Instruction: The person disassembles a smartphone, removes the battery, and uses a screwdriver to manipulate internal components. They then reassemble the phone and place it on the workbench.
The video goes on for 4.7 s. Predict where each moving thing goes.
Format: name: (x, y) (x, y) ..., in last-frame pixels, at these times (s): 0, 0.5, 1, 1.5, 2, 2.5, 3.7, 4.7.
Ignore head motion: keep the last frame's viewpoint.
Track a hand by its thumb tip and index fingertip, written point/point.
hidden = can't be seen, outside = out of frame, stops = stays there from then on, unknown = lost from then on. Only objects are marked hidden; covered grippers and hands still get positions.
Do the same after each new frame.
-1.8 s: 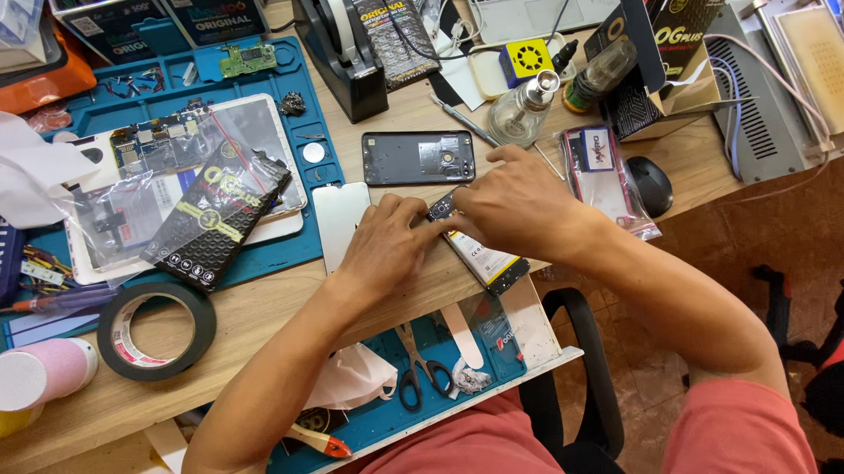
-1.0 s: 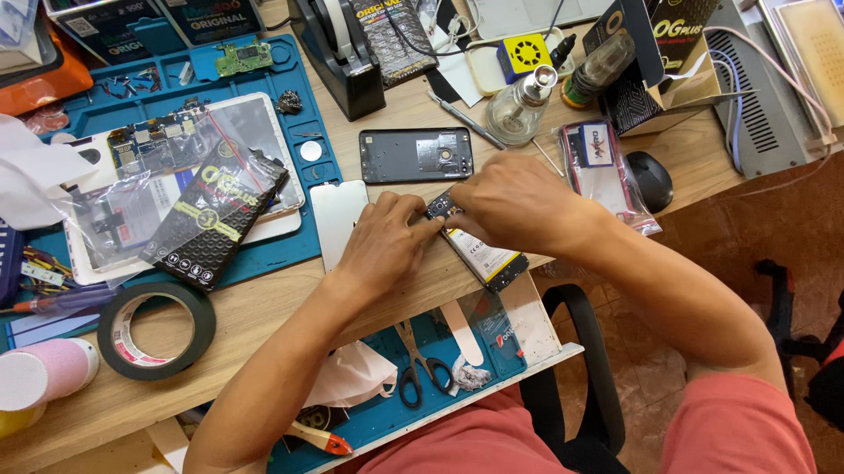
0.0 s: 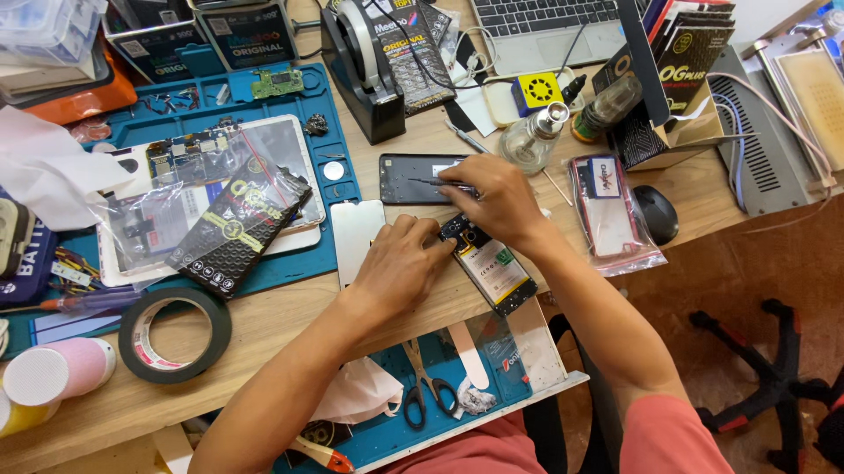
precision screwdriver: (448, 184) (461, 184) (479, 218) (491, 220) (519, 204) (480, 219) hidden hidden
left hand: (436, 255)/(454, 246) (433, 233)/(446, 216) (416, 201)/(425, 203) (429, 211)/(429, 208) (452, 253)/(453, 231) (464, 299)/(465, 258) (469, 292)/(466, 263) (466, 289)/(461, 264)
right hand: (442, 188)/(438, 179) (458, 189)/(454, 177) (478, 223)/(479, 211) (488, 223)/(490, 212) (515, 210)/(521, 196) (478, 220)/(482, 216) (456, 219)/(480, 212) (463, 231)/(469, 213)

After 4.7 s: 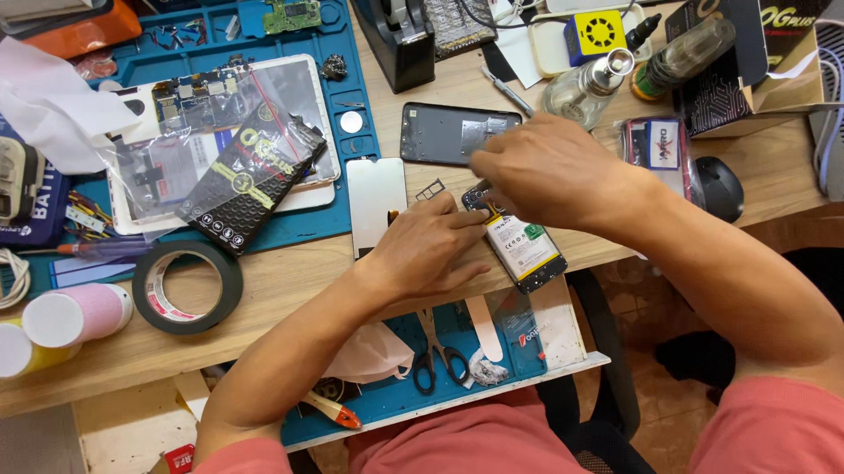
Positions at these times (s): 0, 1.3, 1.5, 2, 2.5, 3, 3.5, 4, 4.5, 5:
precision screwdriver: hidden (487, 171) (492, 174) (503, 178) (521, 180) (563, 178) (536, 167) (520, 170) (514, 163) (516, 162)
left hand: (488, 262)/(484, 233) (426, 153)/(438, 151) (429, 156)/(435, 154) (435, 165)/(436, 158) (450, 186)/(451, 165) (491, 268)/(492, 223) stops
right hand: (490, 198)/(499, 177) (493, 180)/(499, 169) (500, 182)/(503, 171) (506, 184)/(508, 170) (523, 186)/(529, 172) (558, 179)/(561, 171) (538, 169)/(541, 164) (525, 170)/(539, 168) (511, 165)/(531, 153) (517, 172)/(517, 150)

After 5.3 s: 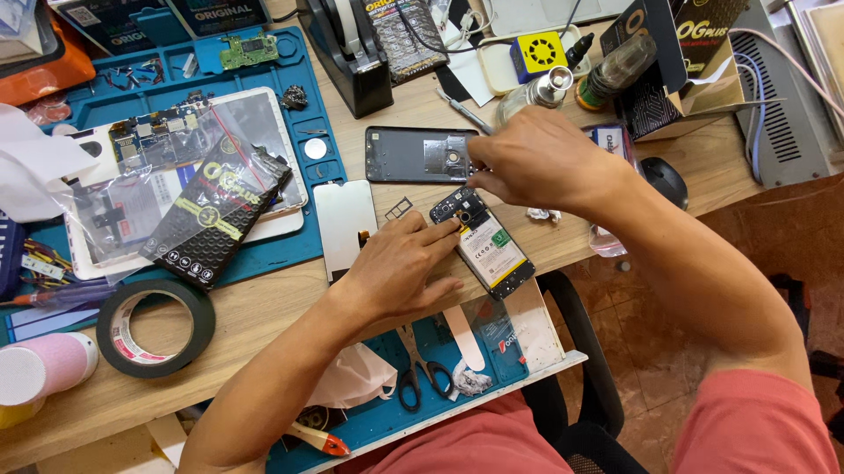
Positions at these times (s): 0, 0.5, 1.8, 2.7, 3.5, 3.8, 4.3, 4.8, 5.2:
precision screwdriver: (475, 174) (442, 144) (466, 200) (503, 213) (530, 199) (525, 198) (500, 201) (496, 203) (505, 197)
left hand: (463, 280)/(461, 237) (461, 281)/(458, 241) (402, 188)/(404, 185) (444, 238)/(444, 205) (467, 272)/(458, 227) stops
right hand: (473, 177)/(486, 166) (439, 145)/(437, 141) (465, 205)/(466, 192) (501, 218)/(505, 204) (527, 203)/(529, 194) (522, 201)/(523, 194) (504, 200)/(502, 192) (498, 204)/(520, 189) (506, 200)/(522, 190)

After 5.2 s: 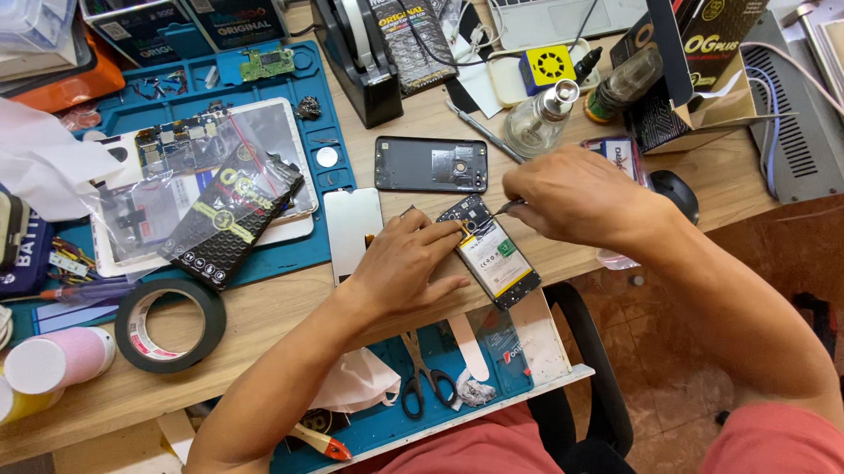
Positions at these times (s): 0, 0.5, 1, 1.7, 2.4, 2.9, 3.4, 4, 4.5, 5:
precision screwdriver: (509, 207) (505, 209) (505, 174) (439, 172) (433, 191) (441, 197) (447, 193) (523, 197) (510, 191) (492, 186)
left hand: (467, 280)/(461, 239) (466, 282)/(461, 241) (466, 287)/(462, 243) (323, 158)/(337, 158) (364, 183)/(376, 166) (371, 177)/(375, 175) (385, 191)/(390, 182) (463, 279)/(456, 238) stops
right hand: (510, 210)/(527, 201) (509, 210)/(531, 198) (495, 178)/(494, 168) (432, 179)/(425, 167) (437, 199)/(434, 180) (437, 202)/(435, 185) (447, 199)/(445, 182) (528, 200)/(530, 191) (509, 196)/(513, 189) (496, 193)/(487, 171)

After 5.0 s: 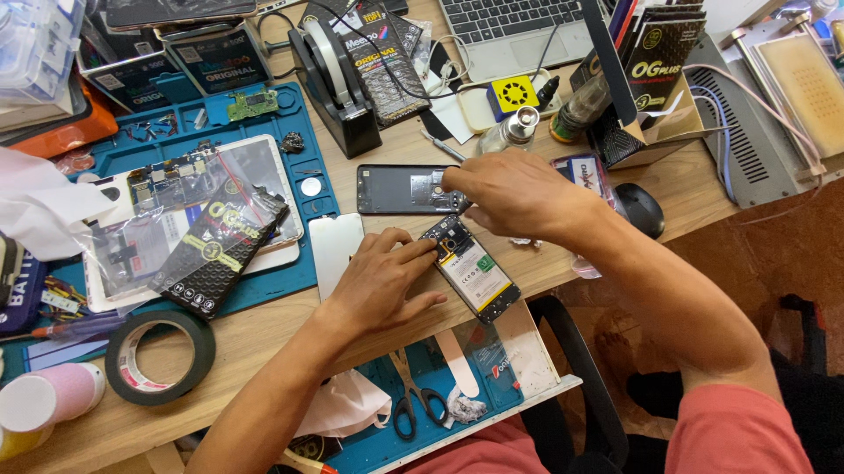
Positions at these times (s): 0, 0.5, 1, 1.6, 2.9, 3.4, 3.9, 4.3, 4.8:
precision screwdriver: (466, 205) (458, 208) (460, 208) (469, 207) (407, 223) (411, 222) (413, 220) (413, 220) (488, 217)
left hand: (442, 297)/(436, 256) (441, 296)/(433, 260) (374, 221)/(380, 205) (443, 293)/(437, 260) (352, 214)/(363, 210) (329, 204)/(340, 225) (352, 210)/(357, 208) (355, 208)/(359, 206) (450, 288)/(447, 245)
right hand: (470, 212)/(460, 192) (465, 211)/(476, 201) (467, 211)/(483, 196) (466, 217)/(473, 195) (408, 229)/(404, 217) (411, 227)/(410, 215) (412, 225)/(410, 210) (412, 224)/(412, 212) (487, 225)/(493, 206)

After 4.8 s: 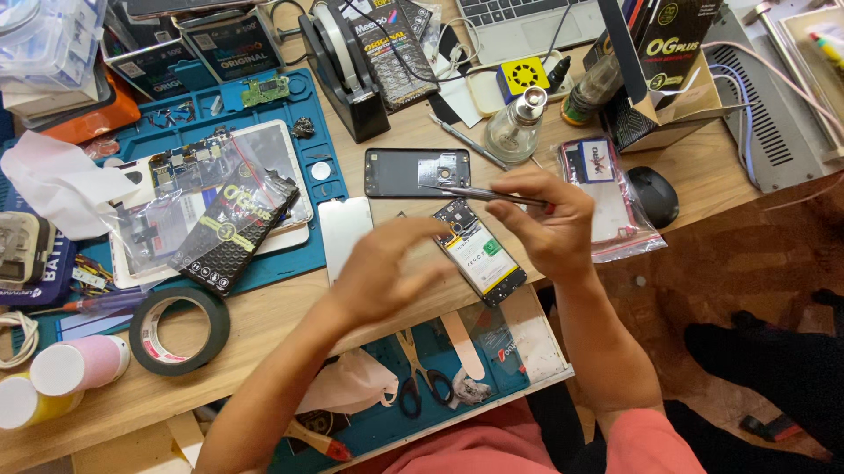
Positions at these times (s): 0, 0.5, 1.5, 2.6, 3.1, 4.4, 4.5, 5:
precision screwdriver: (491, 195) (540, 224) (506, 244) (502, 243) (503, 243) (474, 243) (476, 244) (484, 248)
opened smartphone with exposed battery: (477, 253) (464, 256) (432, 271) stops
left hand: (454, 266)/(452, 225) (500, 340)/(489, 279) (415, 291)/(396, 250) (425, 247)/(422, 245) (428, 242)/(423, 246) (419, 248)/(421, 245) stops
right hand: (490, 203)/(495, 183) (542, 229)/(548, 214) (506, 246)/(510, 232) (504, 246)/(506, 233) (502, 248)/(504, 234) (472, 248)/(469, 242) (477, 249)/(475, 243) (486, 253)/(483, 248)

